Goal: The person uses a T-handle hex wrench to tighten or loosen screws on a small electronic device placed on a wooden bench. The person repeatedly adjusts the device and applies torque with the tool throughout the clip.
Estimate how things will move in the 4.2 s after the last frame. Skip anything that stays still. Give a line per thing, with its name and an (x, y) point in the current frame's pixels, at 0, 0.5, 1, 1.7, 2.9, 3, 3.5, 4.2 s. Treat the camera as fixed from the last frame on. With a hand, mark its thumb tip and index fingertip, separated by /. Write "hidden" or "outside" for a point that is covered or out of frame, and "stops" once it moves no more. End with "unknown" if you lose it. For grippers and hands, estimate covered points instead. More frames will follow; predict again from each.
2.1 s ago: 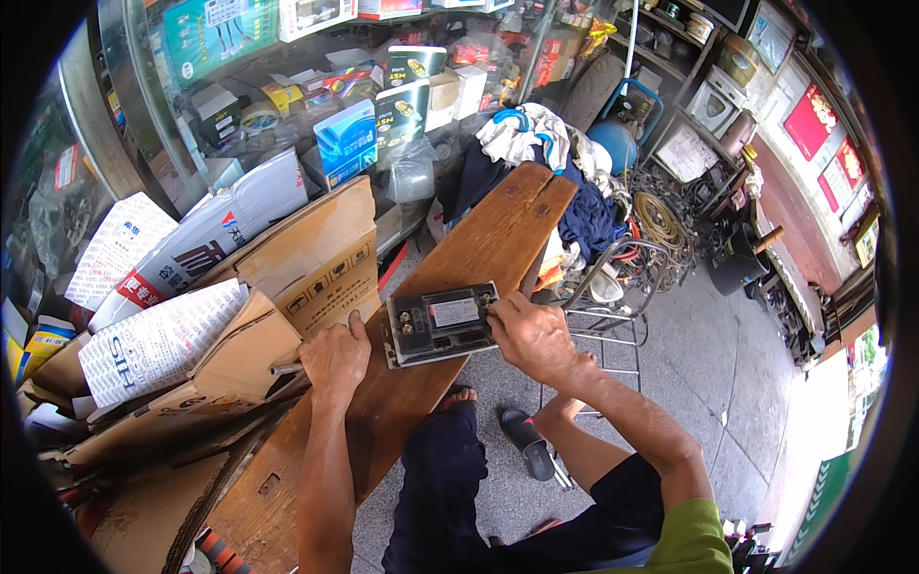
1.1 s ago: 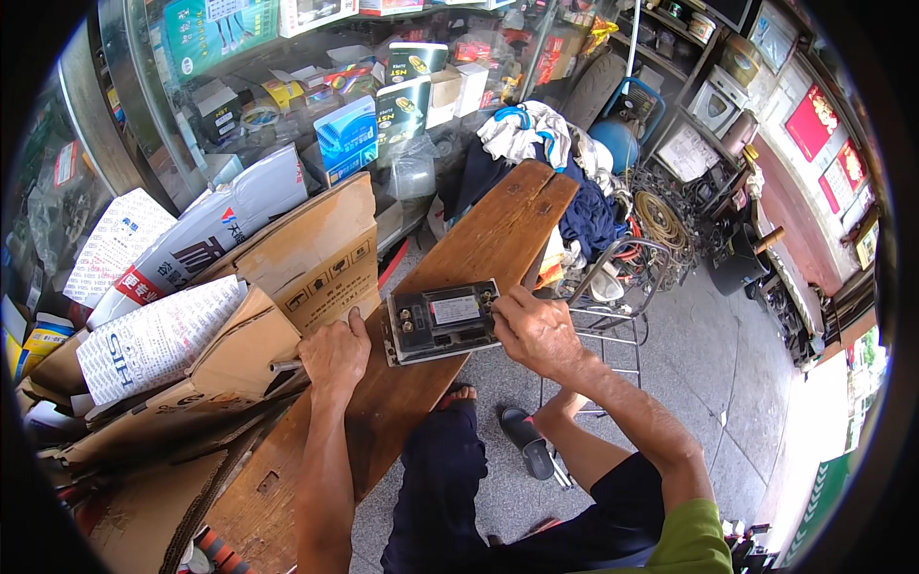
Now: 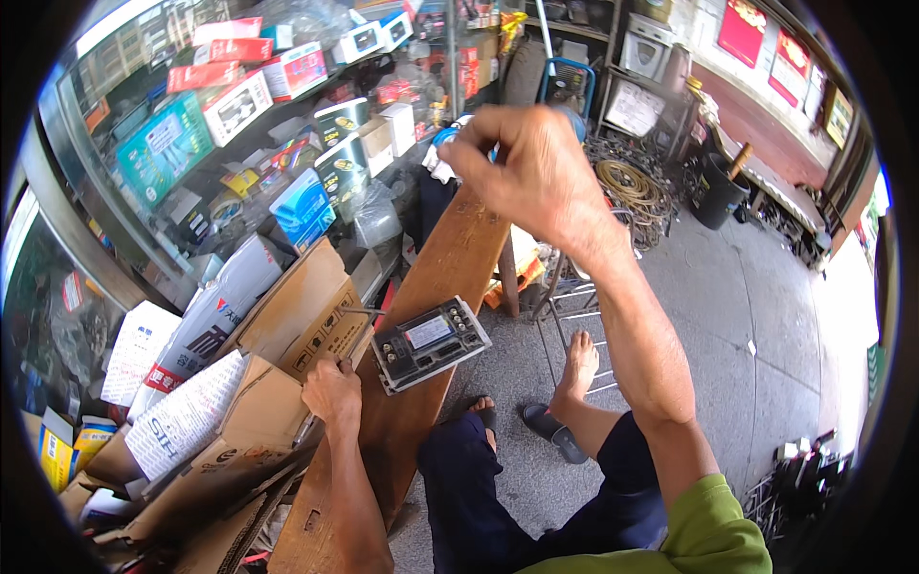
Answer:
metal T-handle hex wrench: (332, 337) (330, 255) (381, 235) (376, 254) (359, 260) (356, 260) (333, 258) (374, 235)
left hand: (346, 362)/(336, 366) (327, 312)/(321, 319) (375, 312)/(378, 290) (390, 311)/(385, 288) (389, 313)/(382, 293) (387, 313)/(381, 293) (371, 305)/(373, 299) (391, 297)/(395, 295)
right hand: (461, 155)/(472, 161) (552, 130)/(567, 144) (403, 187)/(387, 151) (375, 212)/(343, 162) (349, 251)/(320, 173) (342, 259)/(313, 179) (322, 211)/(305, 199) (364, 82)/(408, 107)

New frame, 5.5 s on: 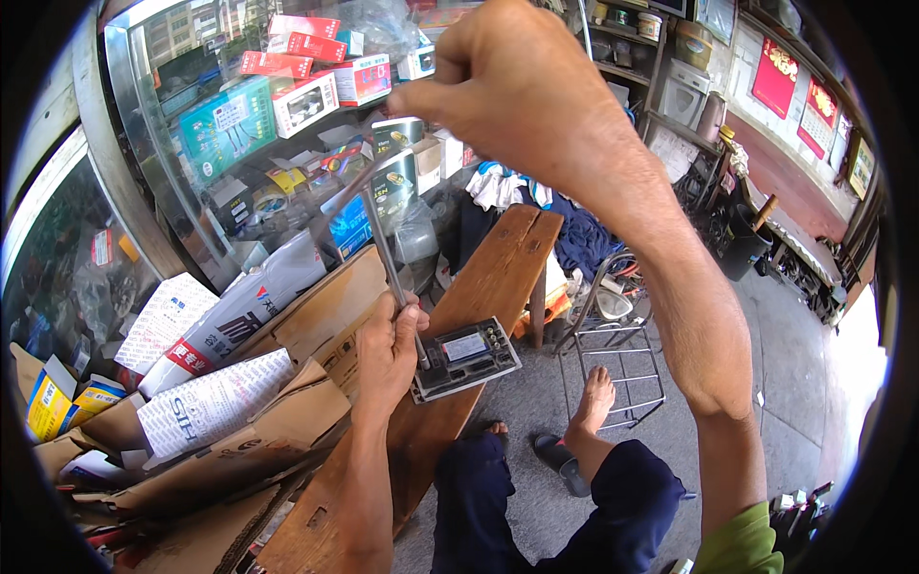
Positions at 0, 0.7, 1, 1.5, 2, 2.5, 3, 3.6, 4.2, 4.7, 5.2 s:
metal T-handle hex wrench: (382, 244) (380, 259) (376, 261) (398, 258) (428, 262) (421, 260) (423, 260) (412, 255) (408, 271) (394, 298) (391, 269)
left hand: (413, 306)/(417, 306) (418, 305)/(420, 308) (409, 303)/(412, 303) (419, 305)/(422, 305) (438, 310)/(436, 316) (432, 309)/(433, 314) (436, 312)/(436, 313) (430, 312)/(431, 313) (454, 377)/(441, 333) (452, 399)/(416, 345) (444, 395)/(410, 341)
right hand: (431, 96)/(456, 89) (401, 192)/(403, 178) (397, 213)/(404, 199) (447, 204)/(391, 187) (446, 158)/(447, 143) (402, 195)/(411, 173) (446, 198)/(404, 177) (417, 180)/(435, 170) (408, 214)/(411, 205) (386, 235)/(386, 227) (391, 195)/(404, 186)

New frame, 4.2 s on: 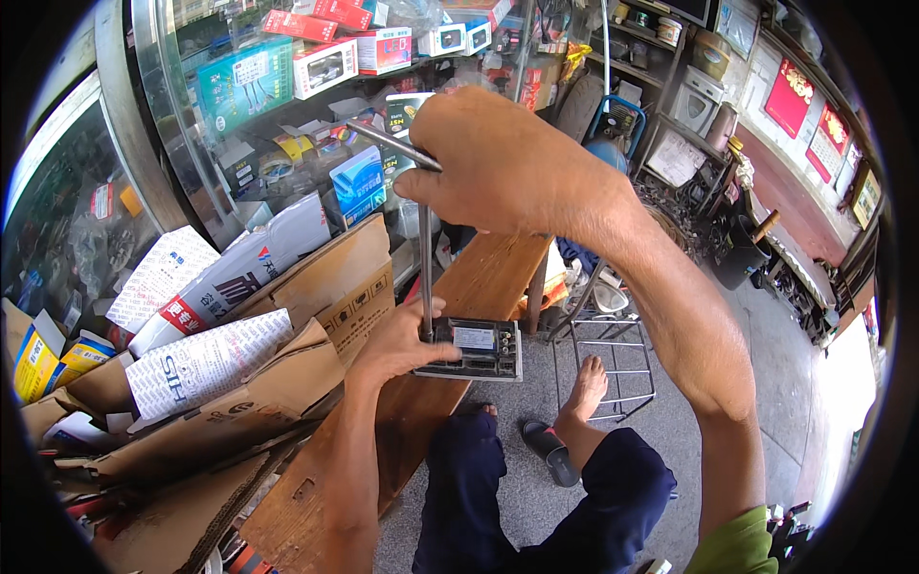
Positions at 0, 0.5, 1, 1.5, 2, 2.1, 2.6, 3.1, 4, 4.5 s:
metal T-handle hex wrench: (425, 232) (409, 259) (410, 226) (434, 228) (421, 234) (412, 239) (407, 245) (411, 232) (398, 226) (410, 219)
left hand: (454, 351)/(443, 306) (449, 374)/(416, 318) (442, 369)/(411, 313) (439, 366)/(417, 326) (435, 366)/(414, 333) (435, 365)/(412, 333) (416, 343)/(410, 335) (422, 286)/(418, 265) (414, 253)/(418, 249) (425, 259)/(430, 257)
right hand: (431, 174)/(433, 167) (407, 193)/(406, 187) (420, 151)/(431, 145) (446, 143)/(457, 143) (422, 149)/(439, 154) (406, 165)/(420, 163) (416, 192)/(404, 181) (410, 147)/(398, 133) (417, 177)/(411, 154) (460, 112)/(486, 139)

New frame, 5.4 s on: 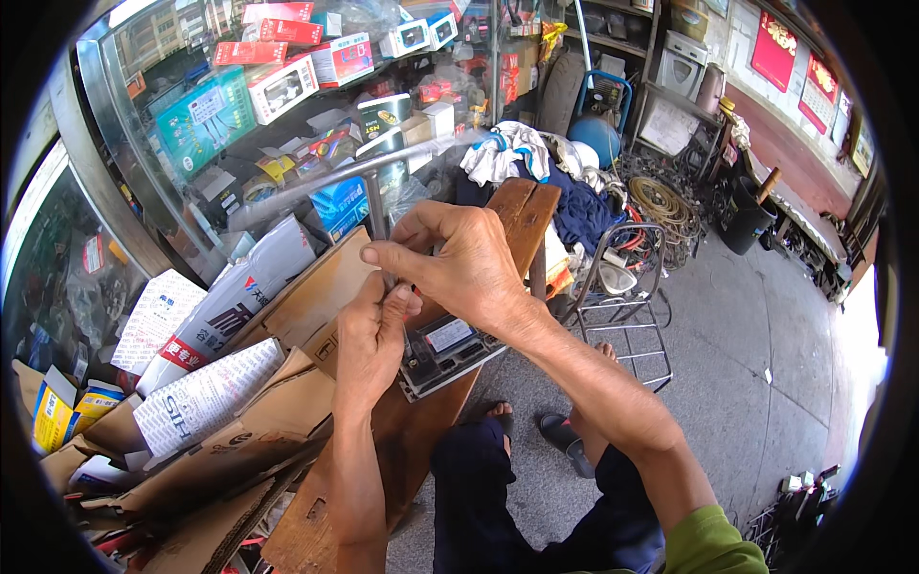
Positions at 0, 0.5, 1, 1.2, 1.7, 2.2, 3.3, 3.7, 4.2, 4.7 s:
metal T-handle hex wrench: (378, 218) (372, 239) (355, 237) (363, 241) (365, 267) (378, 259) (345, 257) (365, 245) (313, 185) (333, 378)
small black electronic device with white label: (449, 349) (449, 349) (449, 349) (449, 349) (449, 349) (449, 349) (440, 352) (440, 351) (434, 362) (439, 366)
left hand: (404, 283)/(406, 287) (401, 290)/(405, 294) (394, 295)/(396, 291) (397, 300)/(398, 294) (400, 307)/(402, 303) (404, 318)/(387, 298) (291, 216)/(334, 265) (319, 198)/(364, 255) (306, 218)/(314, 294) (349, 401)/(358, 430)
right hand: (385, 255)/(398, 247) (382, 275)/(365, 273) (376, 264)/(376, 239) (379, 280)/(370, 255) (388, 278)/(377, 251) (365, 261)/(365, 253) (481, 358)/(454, 319) (481, 356)/(455, 316) (470, 373)/(458, 335) (475, 327)/(463, 321)

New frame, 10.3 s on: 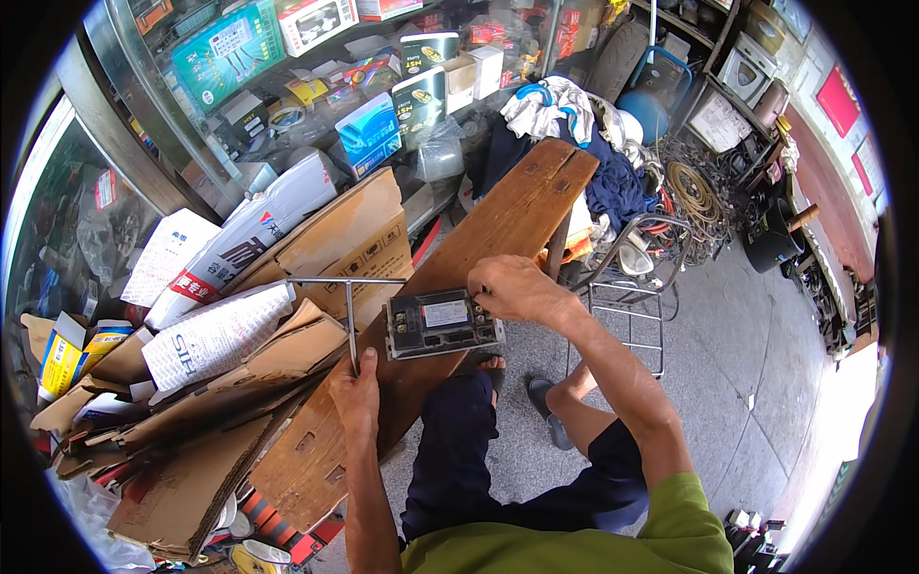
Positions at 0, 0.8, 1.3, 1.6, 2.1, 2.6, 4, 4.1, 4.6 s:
metal T-handle hex wrench: (350, 324) (371, 311) (529, 220) (509, 198) (484, 202) (469, 210) (496, 238) (492, 246) (483, 233)
small black electronic device with white label: (444, 323) (454, 321) (454, 321) (454, 321) (454, 321) (454, 321) (454, 321) (454, 321) (464, 315)
left hand: (368, 348)/(369, 371) (376, 350)/(382, 381) (522, 309)/(503, 300) (501, 278)/(489, 274) (488, 272)/(483, 271) (478, 274)/(473, 276) (501, 248)/(500, 245) (505, 259)/(503, 257) (500, 253)/(490, 232)
right hand: (482, 295)/(480, 294) (497, 242)/(516, 218) (504, 224)/(512, 200) (488, 192)/(495, 174) (449, 184)/(456, 170) (431, 187)/(433, 178) (552, 200)/(533, 155) (547, 219)/(538, 189) (464, 166)/(468, 148)

